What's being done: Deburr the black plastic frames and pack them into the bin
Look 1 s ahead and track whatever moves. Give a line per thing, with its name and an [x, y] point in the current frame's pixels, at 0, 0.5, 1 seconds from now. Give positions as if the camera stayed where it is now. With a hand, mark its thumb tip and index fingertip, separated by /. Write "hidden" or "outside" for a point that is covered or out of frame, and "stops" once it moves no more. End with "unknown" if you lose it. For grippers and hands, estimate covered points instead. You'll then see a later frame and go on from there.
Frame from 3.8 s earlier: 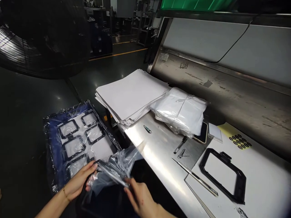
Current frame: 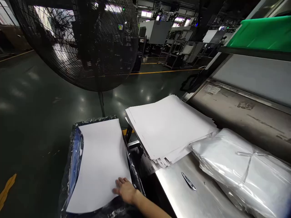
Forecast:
right hand: [120, 197]/[113, 191] [120, 190]/[112, 187] outside

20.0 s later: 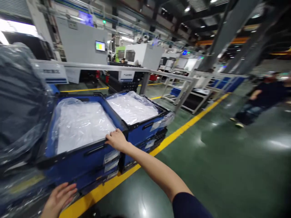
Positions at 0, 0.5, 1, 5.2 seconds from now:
gray plastic-lined bin: [20, 103] [20, 103] outside hidden
left hand: [63, 187]/[61, 183] [56, 180]/[59, 177] outside unknown
right hand: [105, 141]/[106, 137] [91, 136]/[93, 135] unknown

